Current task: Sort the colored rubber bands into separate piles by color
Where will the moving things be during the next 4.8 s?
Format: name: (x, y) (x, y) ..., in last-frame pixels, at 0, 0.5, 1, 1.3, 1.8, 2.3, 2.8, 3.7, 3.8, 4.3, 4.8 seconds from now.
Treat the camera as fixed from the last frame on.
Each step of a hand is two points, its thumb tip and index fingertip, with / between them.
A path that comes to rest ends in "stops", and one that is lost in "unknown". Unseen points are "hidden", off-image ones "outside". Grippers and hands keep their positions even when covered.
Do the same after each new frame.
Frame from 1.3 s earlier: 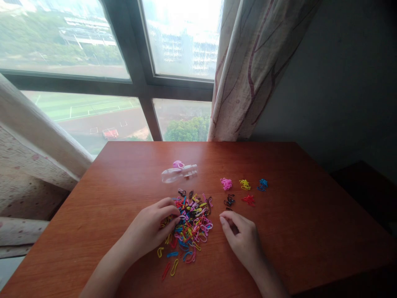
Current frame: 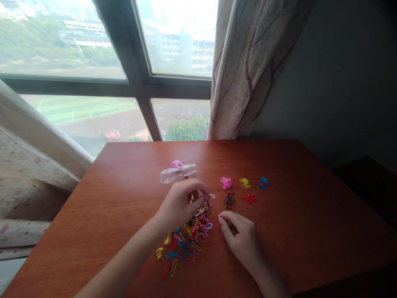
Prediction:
light pink rubber band: (212, 196) (223, 178) hidden hidden hidden hidden hidden hidden hidden hidden hidden
yellow rubber band: hidden hidden hidden hidden hidden hidden (190, 228) (224, 202) (242, 189) (245, 182) hidden
left hand: (206, 195)/(207, 197) (224, 181)/(228, 178) (189, 191)/(191, 192) (174, 200)/(176, 200) (176, 203)/(180, 202) (176, 203)/(180, 203) (175, 203)/(179, 202) (177, 202)/(180, 203) (177, 203)/(180, 204) (175, 202)/(179, 203) (173, 202)/(176, 202)
right hand: (222, 220)/(217, 222) (222, 220)/(217, 222) (221, 221)/(217, 223) (218, 223)/(214, 224) (191, 230)/(195, 225) (196, 232)/(193, 227) (192, 232)/(190, 232) (231, 207)/(227, 204) (245, 194)/(242, 192) (250, 181)/(248, 180) (217, 221)/(211, 221)

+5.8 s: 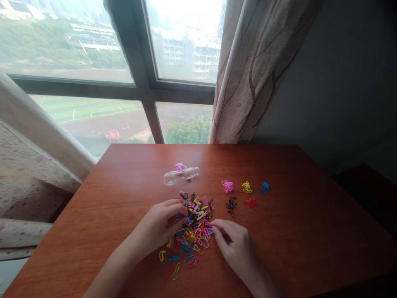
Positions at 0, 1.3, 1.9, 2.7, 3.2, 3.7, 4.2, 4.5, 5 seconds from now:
black rubber band: (189, 218) (233, 204) hidden hidden hidden hidden hidden hidden hidden
red rubber band: hidden hidden hidden (203, 233) (204, 233) (254, 203) hidden hidden hidden
left hand: (185, 218)/(187, 221) (230, 205)/(235, 206) (200, 199)/(204, 200) (182, 200)/(185, 200) (182, 200)/(185, 200) (182, 201)/(185, 201) (181, 201)/(185, 200) (182, 201)/(185, 200) (186, 203)/(190, 203)
right hand: (216, 229)/(210, 228) (216, 231)/(207, 231) (215, 230)/(207, 230) (209, 235)/(202, 236) (209, 236)/(204, 237) (259, 207)/(258, 205) (244, 214)/(241, 210) (204, 247)/(197, 250) (196, 258)/(195, 264)

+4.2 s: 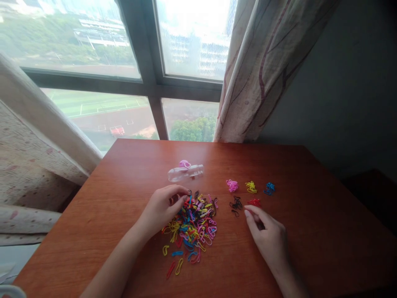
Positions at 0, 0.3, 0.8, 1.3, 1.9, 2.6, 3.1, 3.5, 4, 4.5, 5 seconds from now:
blue rubber band: hidden (191, 257) (190, 256) (191, 252) (194, 249) (194, 248) (194, 248) (194, 247) (204, 238) (222, 222) (271, 189)
pink rubber band: hidden hidden hidden hidden hidden hidden (207, 200) (245, 181) hidden hidden hidden
left hand: (185, 198)/(188, 197) (185, 198)/(188, 197) (190, 200)/(194, 200) (201, 195)/(205, 196) (191, 203)/(196, 204) (191, 204)/(194, 207) (204, 198)/(203, 202) (245, 182)/(248, 182) (219, 182)/(220, 183) (189, 193)/(191, 192) (190, 194)/(192, 194)
right hand: (247, 213)/(244, 210) (206, 244)/(199, 247) (198, 254)/(197, 260) (203, 251)/(199, 257) (203, 248)/(201, 257) (203, 248)/(200, 255) (204, 248)/(200, 254) (204, 249)/(199, 253) (211, 239)/(208, 246) (229, 223)/(226, 228) (276, 189)/(275, 190)

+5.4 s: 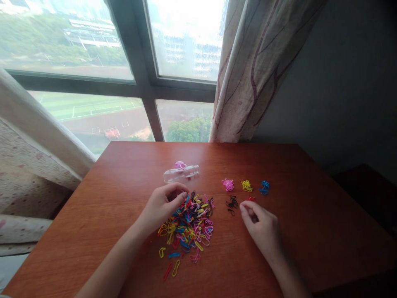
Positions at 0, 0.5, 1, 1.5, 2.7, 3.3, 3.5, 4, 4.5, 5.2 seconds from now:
blue rubber band: hidden hidden hidden (188, 210) (211, 222) (267, 191) hidden hidden hidden hidden
red rubber band: hidden hidden hidden hidden hidden hidden hidden hidden (189, 205) (251, 200)
left hand: (187, 195)/(188, 195) (185, 207)/(188, 211) (186, 224)/(188, 224) (184, 207)/(187, 211) (202, 220)/(209, 222) (184, 205)/(188, 205) (179, 204)/(184, 205) (184, 208)/(191, 207) (184, 208)/(190, 208) (240, 201)/(246, 205)
right hand: (244, 207)/(240, 209) (216, 224)/(213, 228) (216, 223)/(214, 228) (217, 224)/(214, 228) (216, 226)/(212, 227) (272, 191)/(271, 190) (265, 194)/(263, 192) (226, 219)/(220, 218) (224, 221)/(217, 221) (220, 227)/(212, 227)

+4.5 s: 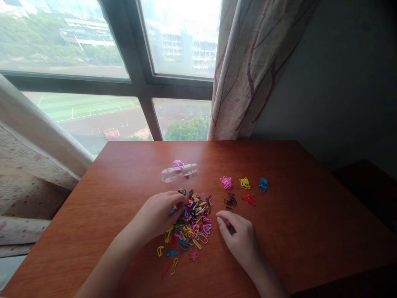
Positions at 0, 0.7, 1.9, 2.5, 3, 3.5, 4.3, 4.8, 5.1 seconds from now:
red rubber band: (187, 204) (249, 197) hidden hidden hidden hidden hidden hidden hidden
yellow rubber band: hidden hidden hidden (174, 224) (179, 224) (218, 194) (244, 180) hidden hidden
left hand: (182, 207)/(188, 207) (238, 199)/(244, 202) (174, 212)/(178, 213) (171, 225)/(174, 229) (173, 224)/(176, 227) (210, 195)/(215, 196) (238, 174)/(243, 172) (193, 190)/(197, 190) (182, 195)/(185, 195)
right hand: (222, 219)/(216, 219) (218, 225)/(210, 225) (216, 226)/(210, 227) (216, 225)/(210, 227) (216, 226)/(210, 226) (217, 225)/(209, 226) (216, 225)/(209, 225) (216, 228)/(209, 228) (208, 237)/(205, 235)

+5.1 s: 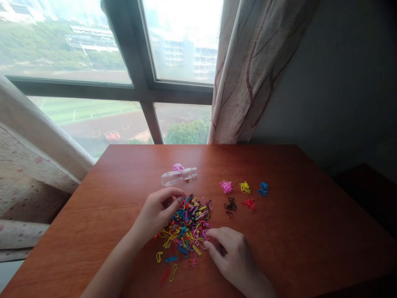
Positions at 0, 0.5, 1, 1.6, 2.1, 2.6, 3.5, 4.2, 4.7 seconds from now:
pink rubber band: (205, 237) (201, 239) (202, 238) (226, 184) hidden hidden hidden hidden hidden
black rubber band: hidden hidden hidden hidden hidden hidden (190, 210) (193, 208) (226, 206)
left hand: (182, 199)/(185, 199) (183, 201)/(186, 199) (185, 202)/(188, 201) (184, 201)/(187, 201) (182, 202)/(185, 200) (183, 204)/(186, 202) (187, 211)/(189, 211) (190, 207)/(192, 208) (216, 204)/(221, 207)
right hand: (207, 243)/(204, 240) (206, 241)/(202, 244) (207, 239)/(204, 241) (230, 182)/(229, 184) (215, 222)/(211, 224) (211, 233)/(206, 232) (213, 231)/(209, 233) (212, 233)/(207, 235) (214, 239)/(208, 242)

